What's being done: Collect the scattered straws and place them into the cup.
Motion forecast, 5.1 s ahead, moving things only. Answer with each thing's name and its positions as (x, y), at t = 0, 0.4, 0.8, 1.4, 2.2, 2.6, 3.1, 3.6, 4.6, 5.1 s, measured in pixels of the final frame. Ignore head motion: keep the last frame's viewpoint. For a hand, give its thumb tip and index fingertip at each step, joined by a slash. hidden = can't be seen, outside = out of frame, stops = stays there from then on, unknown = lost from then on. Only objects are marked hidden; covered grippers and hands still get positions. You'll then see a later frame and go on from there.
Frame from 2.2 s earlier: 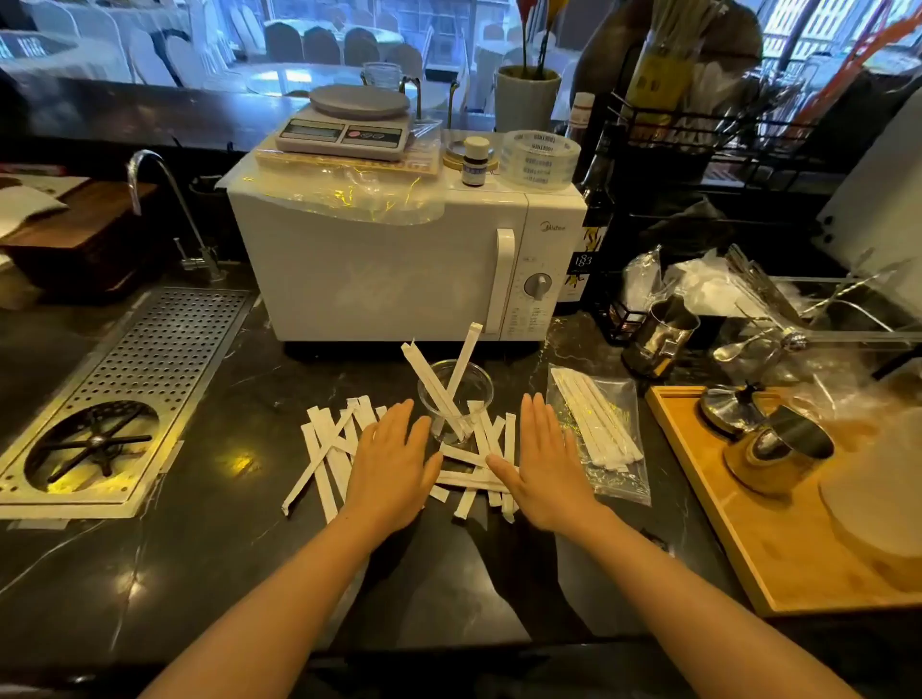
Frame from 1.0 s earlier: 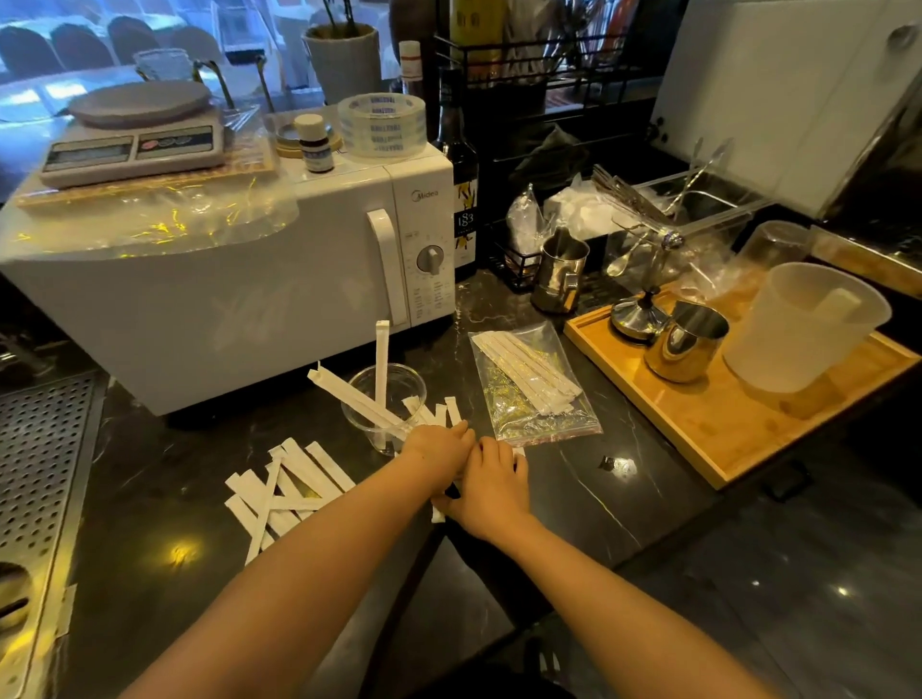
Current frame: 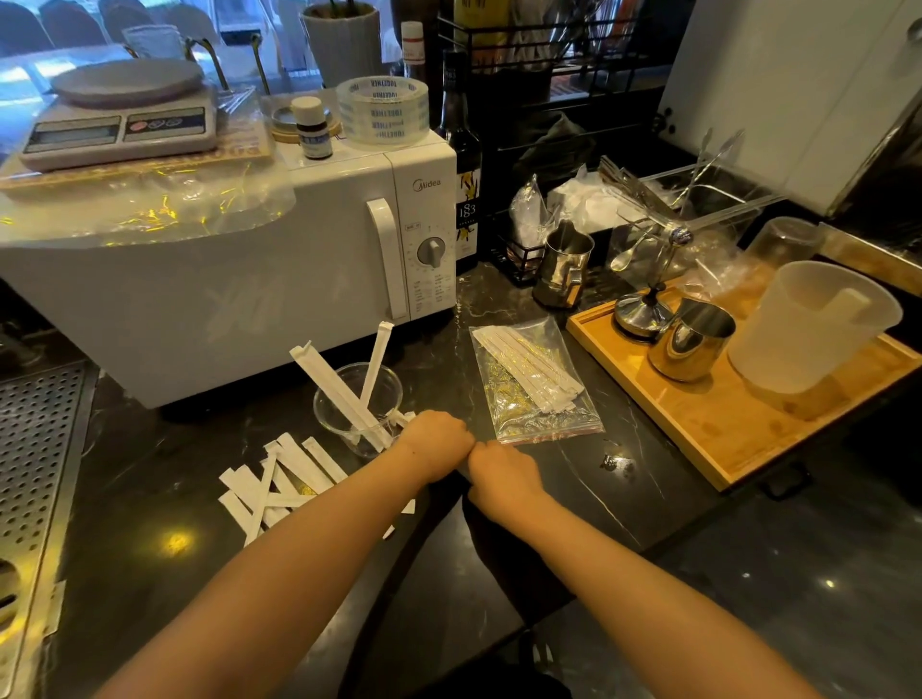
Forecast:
bunch of paper-wrapped straws: (403, 424) (413, 418) (494, 465) (485, 373) (330, 447) (231, 490) (185, 558) (226, 506) (265, 477) (223, 513)
bunch of paper-wrapped straws: (278, 483) (278, 483) (278, 483) (278, 483) (278, 483) (278, 483) (278, 483) (266, 513) (270, 494) (266, 477)
left hand: (451, 440)/(456, 437) (461, 442)/(467, 437) (480, 454)/(479, 445) (496, 393)/(507, 390) (361, 435)/(370, 426) (263, 452)/(284, 481) (217, 526)/(226, 534) (248, 537)/(246, 547) (274, 499)/(301, 514) (262, 499)/(263, 505)
right hand: (482, 474)/(479, 457) (490, 474)/(487, 460) (507, 463)/(510, 445) (478, 363)/(472, 345) (265, 404)/(248, 416) (211, 437)/(190, 397) (288, 526)/(290, 467) (309, 510)/(323, 463) (298, 490)/(300, 479) (307, 489)/(311, 472)

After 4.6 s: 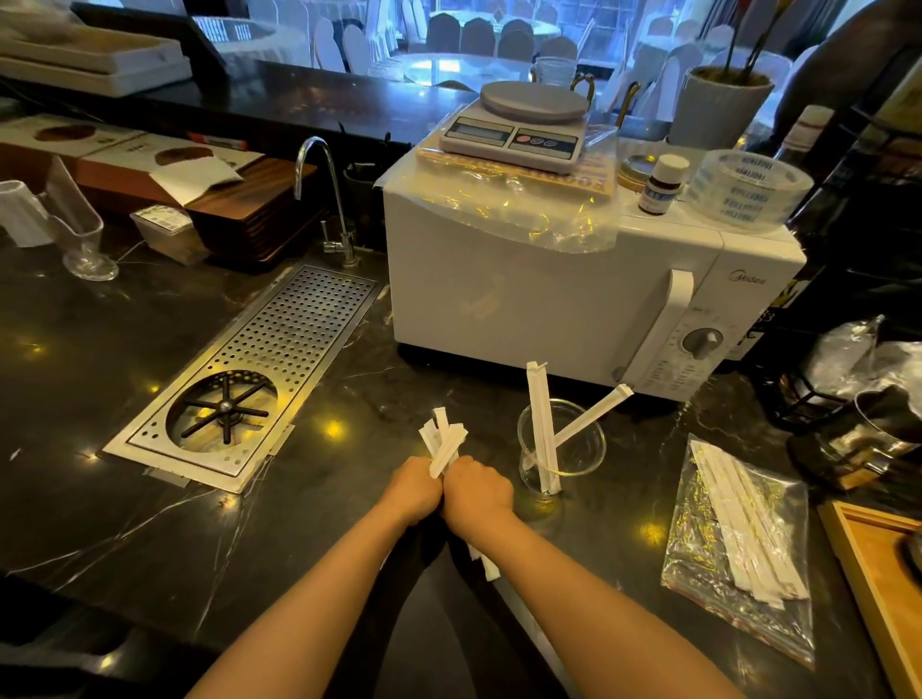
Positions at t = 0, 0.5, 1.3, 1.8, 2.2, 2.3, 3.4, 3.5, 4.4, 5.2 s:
bunch of paper-wrapped straws: (445, 450) (408, 458) hidden hidden hidden hidden hidden hidden hidden hidden
bunch of paper-wrapped straws: (455, 476) (459, 458) (418, 369) (419, 378) (426, 379) (431, 385) (446, 458) (448, 456) (589, 377) (591, 435)
left hand: (440, 471)/(450, 498) (434, 466)/(435, 473) (470, 376)/(468, 365) (460, 375)/(462, 372) (470, 381)/(464, 388) (475, 396)/(468, 395) (483, 463)/(492, 437) (485, 456)/(492, 435) (639, 346)/(632, 351) (582, 381)/(582, 345)
right hand: (460, 478)/(464, 468) (467, 482)/(475, 469) (415, 388)/(417, 367) (420, 408)/(426, 385) (406, 447)/(447, 383) (408, 439)/(434, 381) unknown

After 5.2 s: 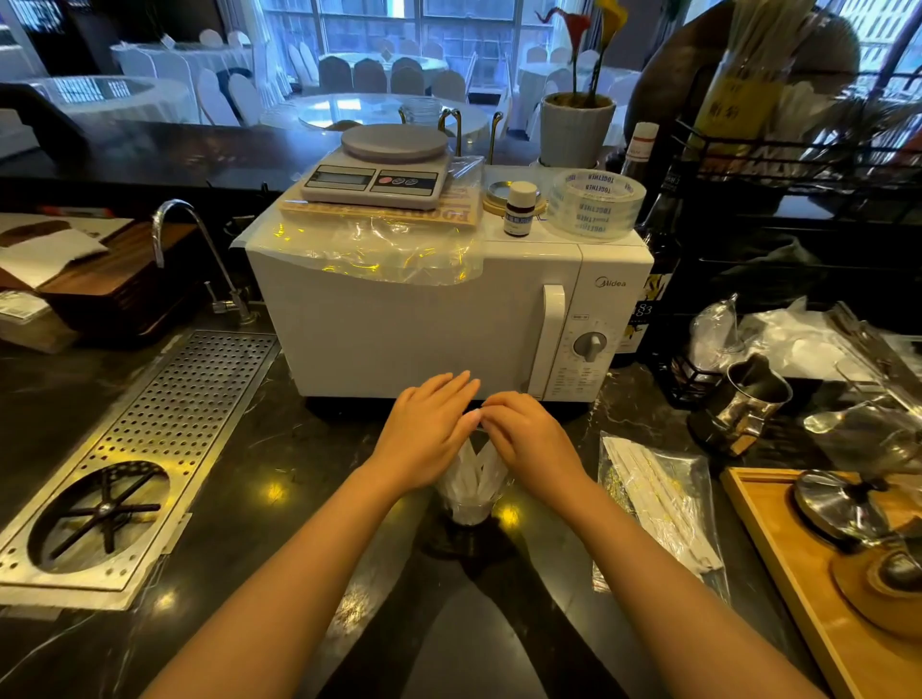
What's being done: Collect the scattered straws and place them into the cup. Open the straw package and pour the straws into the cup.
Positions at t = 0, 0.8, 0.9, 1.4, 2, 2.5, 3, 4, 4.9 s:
clear plastic zip bag: (658, 515) (658, 515) (658, 515) (658, 515) (653, 522) (660, 521) (701, 483) (675, 523) (674, 524)
packet's worth of wrapped straws: (660, 504) (660, 504) (660, 504) (660, 504) (660, 504) (670, 511) (708, 480) (670, 545) (666, 550)
left hand: (478, 407)/(476, 370) (504, 394)/(500, 335) (537, 399)/(536, 335) (665, 483)/(651, 418) (675, 612)/(661, 561) (681, 612)/(663, 575) (732, 476)/(723, 501) (762, 442)/(746, 480) (721, 454)/(728, 485)
right hand: (479, 421)/(474, 417) (511, 422)/(543, 360) (534, 423)/(567, 359) (678, 479)/(722, 434) (701, 579)/(717, 548) (707, 584)/(702, 573) (755, 466)/(744, 462) (696, 468)/(688, 473) (711, 458)/(709, 490)

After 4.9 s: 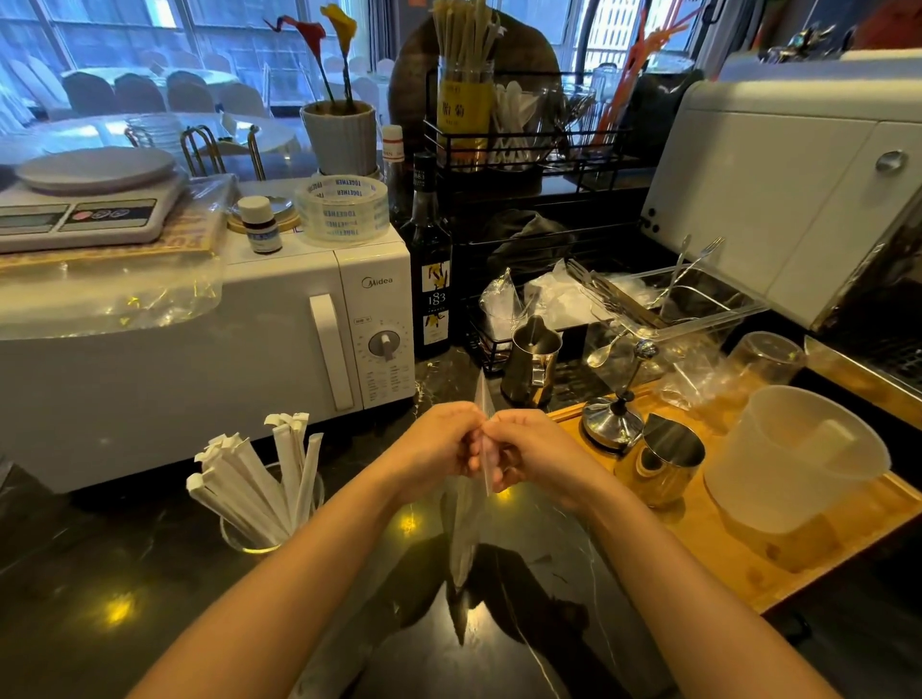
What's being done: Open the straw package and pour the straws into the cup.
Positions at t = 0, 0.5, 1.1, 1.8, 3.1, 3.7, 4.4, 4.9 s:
clear plastic zip bag: (470, 490) (486, 466) (477, 463) (461, 421) (314, 429) (218, 389) (222, 404) (201, 323)
packet's worth of wrapped straws: (465, 516) (484, 501) (473, 477) (451, 425) (315, 408) (226, 378) (273, 475) (273, 475)
left hand: (489, 414)/(490, 441) (482, 408)/(478, 422) (432, 399)/(429, 420) (465, 346)/(450, 364) (295, 408)/(327, 389) (224, 385)/(223, 340) (227, 401)/(228, 369) (173, 309)/(194, 301)
right hand: (479, 421)/(474, 451) (494, 399)/(497, 429) (535, 416)/(542, 445) (537, 405)/(496, 426) (326, 350)/(280, 373) (224, 366)/(191, 339) (237, 393)/(212, 343) (248, 330)/(239, 283)

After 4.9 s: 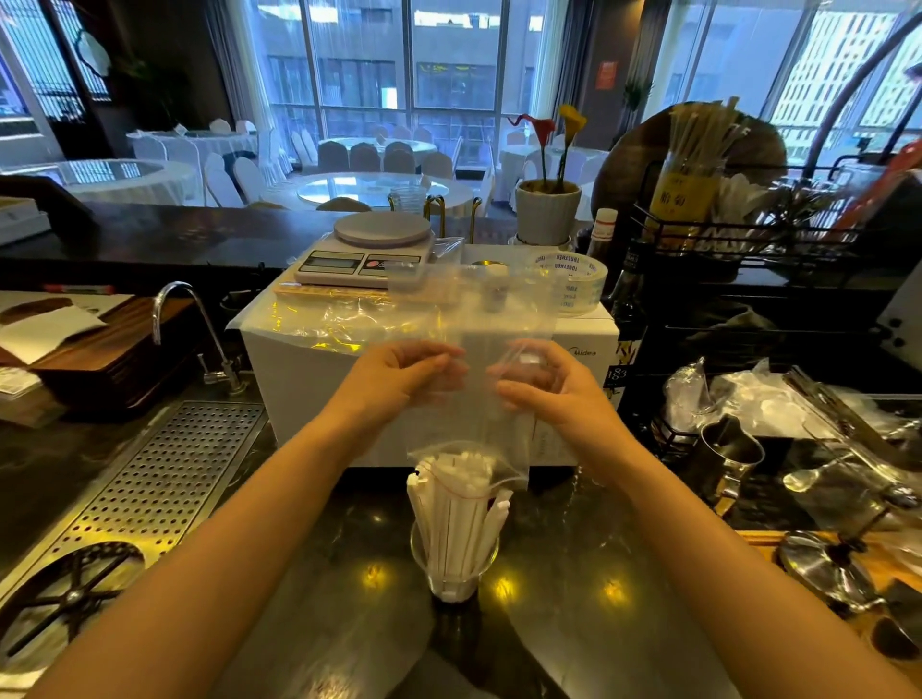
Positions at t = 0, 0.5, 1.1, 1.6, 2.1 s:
clear plastic zip bag: (478, 375) (558, 323) (662, 462) (634, 578) (632, 581)
left hand: (446, 355)/(467, 353) (531, 285)/(554, 278) (644, 454)/(620, 423) (588, 579)/(598, 588) (620, 614)/(591, 555)
right hand: (497, 383)/(499, 343) (614, 349)/(602, 340) (722, 481)/(710, 489) (696, 590)/(685, 566) (665, 615)/(673, 568)

